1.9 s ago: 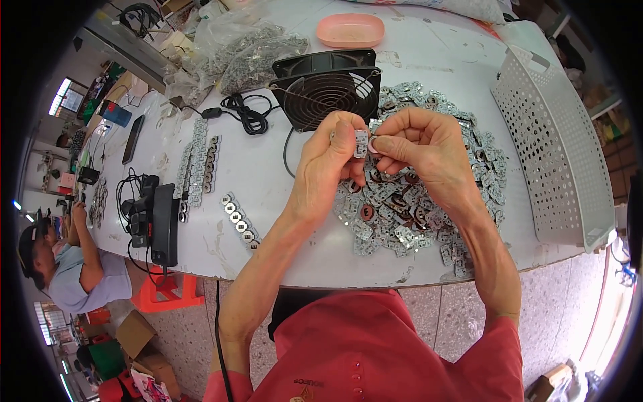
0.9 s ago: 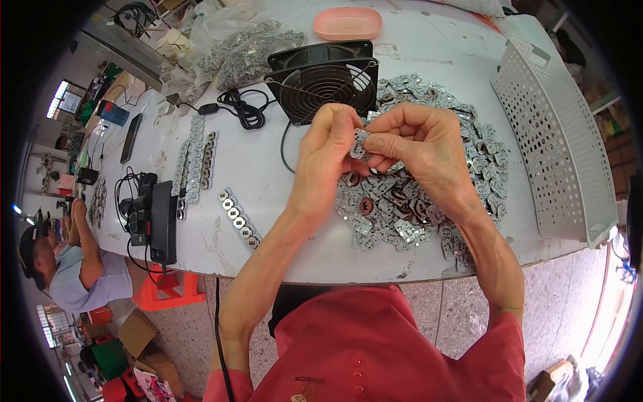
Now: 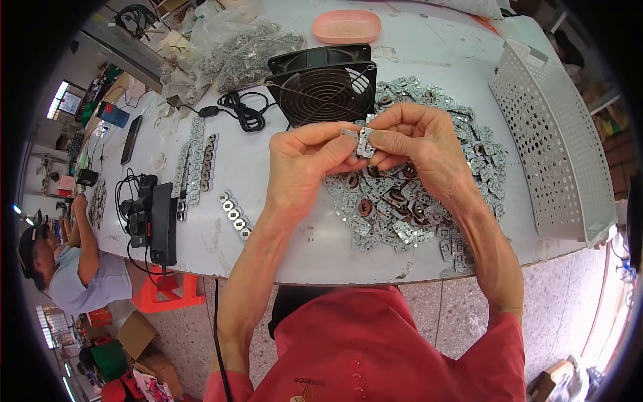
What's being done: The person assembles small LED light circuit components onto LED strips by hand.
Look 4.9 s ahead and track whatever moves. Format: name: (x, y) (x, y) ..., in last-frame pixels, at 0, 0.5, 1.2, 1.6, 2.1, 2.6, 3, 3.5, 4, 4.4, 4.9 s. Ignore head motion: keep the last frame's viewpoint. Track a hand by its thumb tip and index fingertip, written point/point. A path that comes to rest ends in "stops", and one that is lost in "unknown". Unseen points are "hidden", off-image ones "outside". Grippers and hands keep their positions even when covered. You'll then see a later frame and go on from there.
small silver metal plate: (365, 143) (362, 147) (361, 141) (363, 143) (363, 147) (365, 149) (361, 146) (336, 161) (356, 154) (356, 144) (358, 151)
small round metal cap: hidden hidden hidden hidden hidden hidden hidden (385, 131) (382, 128) (369, 144) hidden
left hand: (349, 137)/(359, 127) (349, 147)/(353, 134) (348, 139)/(353, 129) (345, 136)/(356, 127) (348, 143)/(353, 135) (349, 147)/(353, 136) (346, 142)/(350, 138) (343, 146)/(346, 139) (361, 150)/(366, 132) (349, 147)/(357, 127) (351, 153)/(357, 138)
right hand: (375, 135)/(371, 134) (369, 138)/(368, 137) (370, 135)/(367, 130) (371, 136)/(368, 131) (371, 139)/(370, 136) (372, 139)/(371, 136) (369, 139)/(367, 133) (389, 125)/(389, 126) (388, 119)/(387, 119) (375, 140)/(374, 136) (369, 143)/(368, 139)

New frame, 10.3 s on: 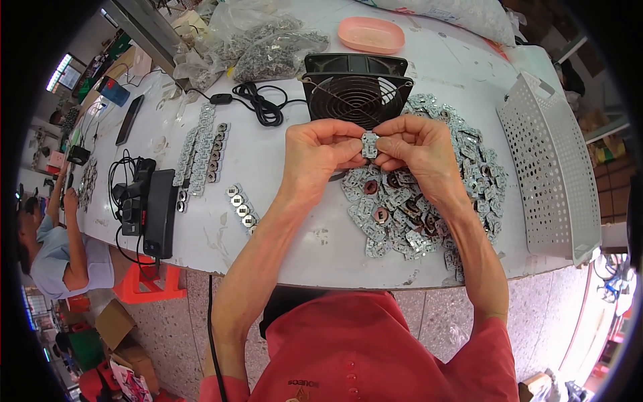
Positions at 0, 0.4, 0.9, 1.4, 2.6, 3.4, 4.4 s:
left hand: (360, 142)/(363, 132) (360, 142)/(363, 129) (362, 152)/(362, 136) (361, 153)/(361, 146) (357, 139)/(362, 131) stops

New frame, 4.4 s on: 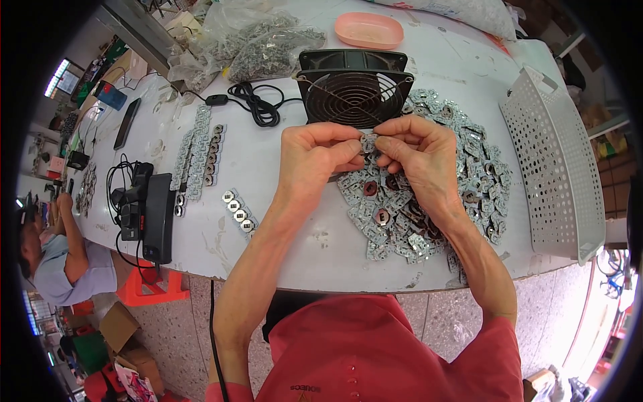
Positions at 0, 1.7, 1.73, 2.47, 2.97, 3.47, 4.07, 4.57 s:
left hand: (356, 143)/(359, 134) (363, 147)/(366, 133) (363, 148)/(365, 133) (358, 149)/(363, 134) (362, 147)/(366, 131) (365, 166)/(370, 138) stops

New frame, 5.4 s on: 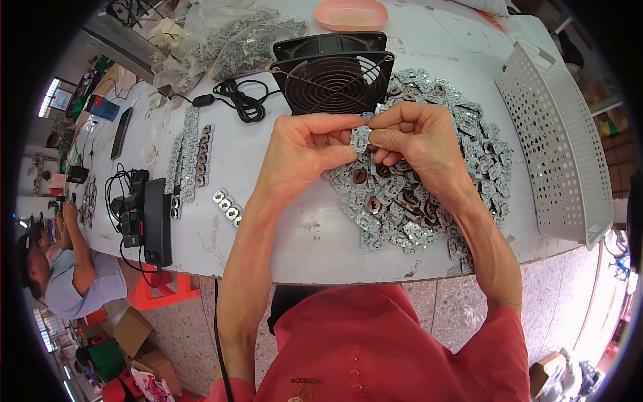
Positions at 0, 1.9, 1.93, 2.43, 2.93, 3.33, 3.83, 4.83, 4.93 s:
left hand: (355, 152)/(361, 122) (344, 145)/(355, 128) (345, 144)/(356, 128) (348, 142)/(354, 123) (346, 140)/(354, 124) (354, 140)/(361, 121) stops

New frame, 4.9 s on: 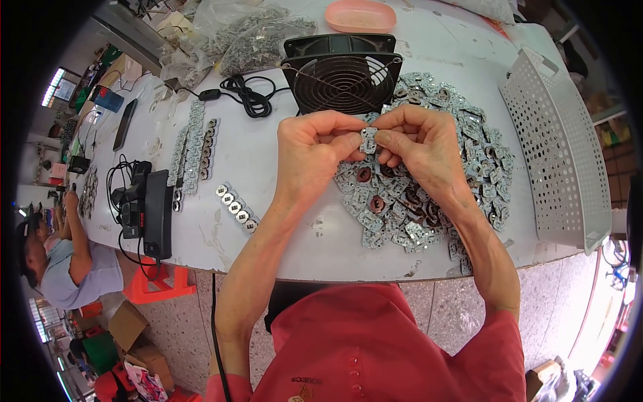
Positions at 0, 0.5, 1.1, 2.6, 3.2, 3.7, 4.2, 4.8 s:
left hand: (357, 135)/(364, 122) (358, 129)/(363, 118) (354, 132)/(361, 120) (346, 133)/(350, 120) (352, 126)/(354, 116) (353, 128)/(354, 117) (352, 130)/(356, 119) (349, 131)/(356, 123)

